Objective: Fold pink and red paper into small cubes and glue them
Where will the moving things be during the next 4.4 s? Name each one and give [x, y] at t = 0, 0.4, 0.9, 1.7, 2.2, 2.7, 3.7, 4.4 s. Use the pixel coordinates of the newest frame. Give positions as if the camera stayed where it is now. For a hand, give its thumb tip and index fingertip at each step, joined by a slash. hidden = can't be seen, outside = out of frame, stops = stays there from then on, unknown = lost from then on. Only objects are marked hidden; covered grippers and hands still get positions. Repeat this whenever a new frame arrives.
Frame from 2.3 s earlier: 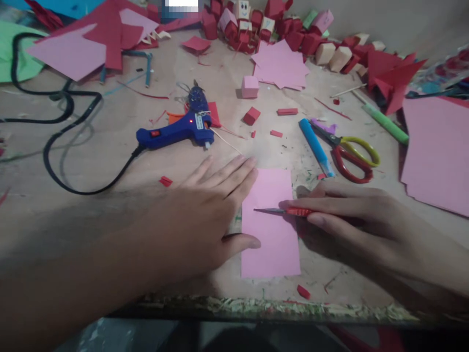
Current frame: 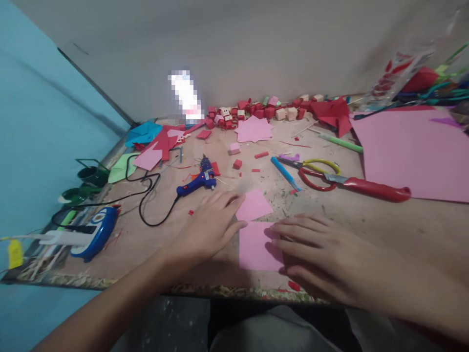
small pink paper rectangle: [254, 205] [256, 203] [256, 203] [260, 193] [250, 184] [252, 179] [248, 189] [251, 192]
pink paper square: [261, 245] [259, 242] [151, 137] [156, 161] stops
left hand: [247, 221]/[246, 199] [260, 241]/[255, 207] [156, 142]/[152, 128] [261, 215]/[254, 186] [241, 180]/[239, 190] [244, 189]/[230, 168] [243, 188]/[244, 181] [246, 191]/[252, 197]
right hand: [287, 267]/[270, 252] [281, 248]/[263, 241] [264, 215]/[252, 195] [260, 198]/[251, 186] [262, 168]/[261, 172] [259, 170]/[263, 179] [252, 179]/[252, 187] [250, 181]/[254, 192]

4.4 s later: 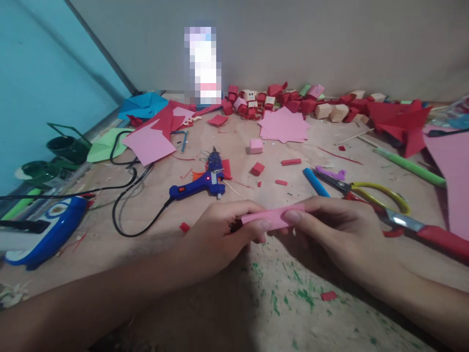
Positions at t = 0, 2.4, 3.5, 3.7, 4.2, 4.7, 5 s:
small pink paper rectangle: [273, 218] [282, 240] [284, 214] [282, 214] [280, 212] [276, 206] [276, 202]
left hand: [270, 222]/[276, 229] [265, 250]/[266, 253] [269, 230]/[257, 254] [268, 224]/[260, 247] [266, 224]/[263, 243] [263, 216]/[259, 233] [268, 216]/[272, 212]
right hand: [282, 211]/[284, 227] [271, 248]/[283, 275] [292, 217]/[300, 250] [290, 214]/[295, 245] [284, 215]/[287, 241] [297, 200]/[290, 226] [292, 207]/[284, 212]

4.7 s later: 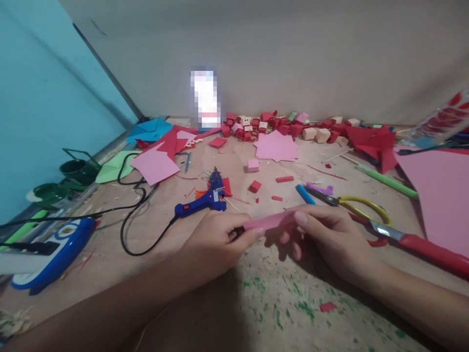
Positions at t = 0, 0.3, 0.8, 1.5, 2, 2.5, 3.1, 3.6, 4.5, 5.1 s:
small pink paper rectangle: [273, 220] [272, 216] [270, 222] [265, 239] [277, 222] [276, 226] [269, 224] [274, 236] [269, 230] [270, 234]
left hand: [261, 230]/[258, 246] [265, 230]/[269, 226] [269, 233]/[274, 219] [262, 242]/[271, 222] [265, 241]/[262, 235] [270, 247]/[267, 236] [262, 229]/[248, 217] [268, 235]/[260, 215] [267, 234]/[267, 248] [268, 237]/[265, 253]
right hand: [289, 215]/[285, 238] [286, 221]/[279, 225] [288, 224]/[274, 214] [272, 229]/[270, 240] [279, 219]/[282, 238] [279, 220]/[285, 241] [270, 240]/[259, 234] [273, 236]/[264, 242] stops

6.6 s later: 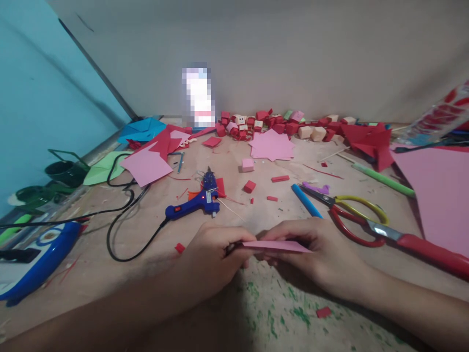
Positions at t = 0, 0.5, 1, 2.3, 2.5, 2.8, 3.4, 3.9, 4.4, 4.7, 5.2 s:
small pink paper rectangle: [275, 246] [271, 239] [268, 234] [263, 235] [263, 236] [264, 236] [264, 229] stops
left hand: [249, 246]/[258, 259] [253, 245]/[253, 262] [260, 240]/[259, 254] [253, 219]/[257, 228] [253, 224]/[259, 229] [254, 224]/[258, 228] [255, 226]/[259, 222] [254, 221]/[256, 222] [254, 221]/[256, 229] stops
right hand: [263, 249]/[258, 253] [264, 244]/[256, 251] [263, 240]/[259, 255] [268, 228]/[257, 231] [270, 228]/[257, 230] [275, 227]/[263, 224] [271, 231]/[256, 220] [269, 229]/[260, 226] [265, 229]/[256, 227] [265, 227]/[255, 227] [270, 221]/[261, 225]

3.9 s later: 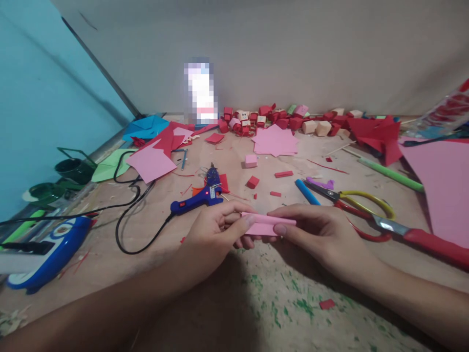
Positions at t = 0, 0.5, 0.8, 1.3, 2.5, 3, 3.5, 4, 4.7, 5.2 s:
left hand: [258, 216]/[260, 218] [257, 216]/[260, 224] [255, 217]/[259, 224] [258, 218]/[260, 226] [257, 220]/[259, 232] [260, 222]/[262, 237] [256, 218]/[256, 234] [262, 234]/[265, 233] [260, 225]/[263, 233] [257, 225]/[259, 237]
right hand: [272, 224]/[263, 221] [269, 223]/[260, 222] [269, 222]/[258, 222] [274, 216]/[264, 220] [276, 216]/[270, 224] [272, 222]/[267, 225] [272, 221]/[267, 222] [271, 219]/[270, 234] stops

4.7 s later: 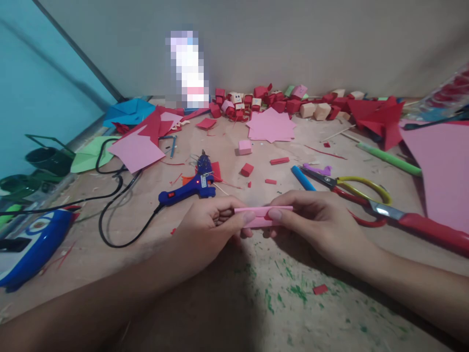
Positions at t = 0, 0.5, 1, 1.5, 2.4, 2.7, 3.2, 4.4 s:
left hand: [254, 213]/[257, 222] [251, 213]/[253, 225] [252, 215]/[253, 226] [255, 218]/[255, 231] [248, 213]/[253, 228] [250, 214]/[258, 223] [258, 224]/[268, 214] [254, 221]/[260, 236]
right hand: [266, 209]/[266, 222] [266, 207]/[265, 224] [265, 210]/[265, 226] [265, 213]/[266, 231] [261, 220]/[261, 228] [261, 219]/[257, 225] [264, 215]/[259, 223] [258, 226]/[258, 238]

